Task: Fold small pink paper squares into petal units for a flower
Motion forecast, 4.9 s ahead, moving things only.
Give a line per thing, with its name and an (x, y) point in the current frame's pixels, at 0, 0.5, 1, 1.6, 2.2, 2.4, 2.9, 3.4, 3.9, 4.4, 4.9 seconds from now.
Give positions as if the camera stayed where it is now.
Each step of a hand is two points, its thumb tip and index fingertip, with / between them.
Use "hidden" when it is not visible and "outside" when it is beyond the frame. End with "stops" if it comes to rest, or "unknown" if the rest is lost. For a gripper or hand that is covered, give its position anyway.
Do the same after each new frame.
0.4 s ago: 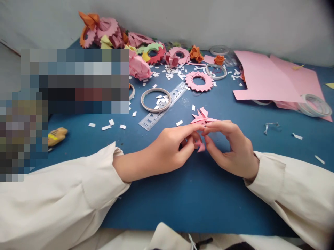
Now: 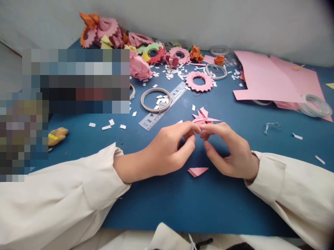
small piece of double-sided tape: hidden hidden hidden (197, 133) (200, 138) (200, 139) (200, 143) stops
left hand: (193, 138)/(204, 135) (198, 136)/(203, 142) (194, 135)/(200, 140) (194, 136)/(197, 144) (197, 143)/(196, 150) (197, 145)/(197, 149) (196, 147)/(201, 151) (197, 148)/(196, 154) (197, 148)/(196, 154) (199, 148)/(197, 155) (196, 147)/(197, 155)
right hand: (207, 145)/(200, 127) (209, 156)/(195, 127) (211, 155)/(193, 124) (216, 151)/(208, 130) (206, 147)/(200, 142) (206, 143)/(203, 145) (204, 146)/(204, 147) (205, 145)/(201, 144) (204, 146)/(201, 145) (206, 148)/(201, 147) (209, 146)/(200, 146)

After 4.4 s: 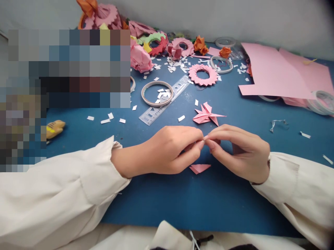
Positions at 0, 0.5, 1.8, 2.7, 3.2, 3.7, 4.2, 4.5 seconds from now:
small piece of double-sided tape: (204, 139) (203, 140) (199, 129) (201, 129) hidden hidden hidden hidden
white tape backing strip: hidden hidden hidden (182, 118) (181, 128) stops
left hand: (202, 145)/(200, 152) (199, 143)/(199, 152) (190, 134)/(186, 143) (187, 128)/(177, 138) (199, 127)/(205, 127) (198, 125)/(206, 128) (201, 129)/(204, 132) (200, 130)/(204, 133)
right hand: (209, 145)/(205, 144) (213, 143)/(204, 142) (227, 121)/(207, 130) (229, 121)/(206, 130) (226, 123)/(203, 128) (225, 123)/(205, 128) (225, 125)/(206, 132) (226, 125)/(207, 133)

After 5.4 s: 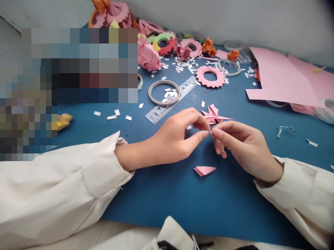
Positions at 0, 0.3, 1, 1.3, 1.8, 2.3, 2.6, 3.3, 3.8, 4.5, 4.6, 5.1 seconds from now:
folded pink paper petal unit: (204, 170) (204, 170) (204, 170) (204, 170) (204, 170) (204, 170) (204, 170) (206, 170) (206, 166) (209, 179) (208, 176) (214, 168)
small piece of double-sided tape: (211, 132) (212, 132) (213, 134) (211, 132) (212, 134) (214, 135) (217, 130) (233, 131) (227, 134) (225, 138) stops
left hand: (206, 133)/(208, 133) (212, 133)/(210, 134) (211, 136)/(208, 138) (209, 134)/(207, 137) (210, 135)/(207, 139) (212, 137)/(209, 140) (206, 138)/(205, 139) (206, 170)/(204, 174) (207, 163)/(206, 166) (206, 171)/(206, 175) (202, 166)/(206, 170) (210, 166)/(206, 167)
right hand: (215, 133)/(212, 133) (216, 133)/(212, 133) (218, 132)/(215, 133) (226, 127)/(213, 129) (215, 135)/(214, 138) (216, 134)/(216, 139) (222, 128)/(220, 131) (239, 125)/(219, 125) (235, 132)/(222, 124) (231, 138)/(221, 127) (232, 139)/(222, 127) (232, 140)/(233, 116)

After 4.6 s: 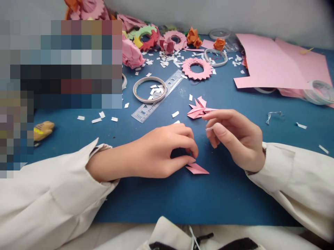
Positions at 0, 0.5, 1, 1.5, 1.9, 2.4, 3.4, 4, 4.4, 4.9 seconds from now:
folded pink paper petal unit: (197, 169) (203, 160) (201, 134) (201, 132) (200, 133) (197, 138) (193, 138) (196, 142) (202, 149) (200, 143)
small piece of double-sided tape: (209, 129) (210, 129) (195, 142) (197, 143) (199, 143) hidden hidden hidden (208, 138) (206, 136)
left hand: (191, 159)/(195, 163) (199, 158)/(196, 160) (198, 130)/(197, 138) (195, 140)/(195, 137) (195, 139)/(190, 145) (193, 144)/(191, 145) (192, 141)/(198, 140) (191, 140)/(198, 145) (201, 144)/(208, 148) (201, 141)/(206, 150)
right hand: (216, 129)/(205, 118) (216, 131)/(214, 106) (203, 147)/(223, 101) (205, 141)/(226, 101) (203, 145)/(220, 103) (205, 143)/(219, 107) (206, 145)/(210, 119) (210, 139)/(205, 123) (212, 139)/(209, 134) (210, 138)/(207, 137)

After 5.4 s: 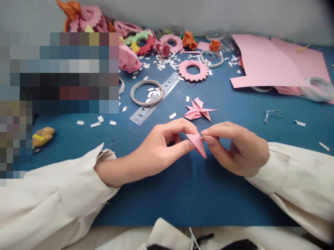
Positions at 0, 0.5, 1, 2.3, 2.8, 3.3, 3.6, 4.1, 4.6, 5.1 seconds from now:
folded pink paper petal unit: (197, 143) (196, 140) (194, 140) (193, 134) (195, 134) (197, 135) (197, 133) (198, 134) (195, 129) (198, 130)
left hand: (201, 140)/(201, 148) (199, 137)/(199, 145) (196, 136)/(202, 149) (186, 133)/(192, 130) (187, 132)/(194, 129) (186, 135)/(190, 134) (186, 135)/(191, 132) (187, 136)/(190, 134) (187, 130)/(202, 123) (198, 139)/(206, 134)
right hand: (205, 141)/(201, 141) (203, 143)/(198, 143) (202, 145)/(197, 144) (201, 143)/(194, 132) (200, 142)/(194, 132) (204, 142)/(195, 132) (205, 137)/(199, 125) (198, 142)/(198, 131) (196, 142)/(200, 124) (205, 137)/(197, 131)

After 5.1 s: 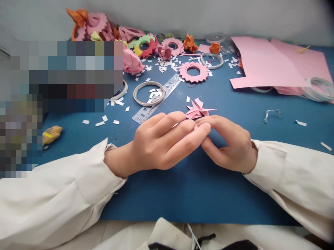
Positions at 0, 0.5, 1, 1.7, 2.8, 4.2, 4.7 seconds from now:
folded pink paper petal unit: (198, 129) (201, 130) (200, 133) (198, 134) (193, 123) (189, 123) (189, 133)
left hand: (198, 137)/(205, 132) (192, 132)/(196, 128) (192, 136)/(196, 130) (191, 137)/(195, 132) (184, 127)/(190, 120) (185, 126)/(188, 129) (185, 131)/(186, 136)
right hand: (204, 135)/(196, 129) (204, 136)/(197, 134) (202, 138)/(196, 136) (202, 139)/(195, 138) (201, 128)/(196, 122) (203, 129)/(194, 120) (199, 131)/(192, 126)

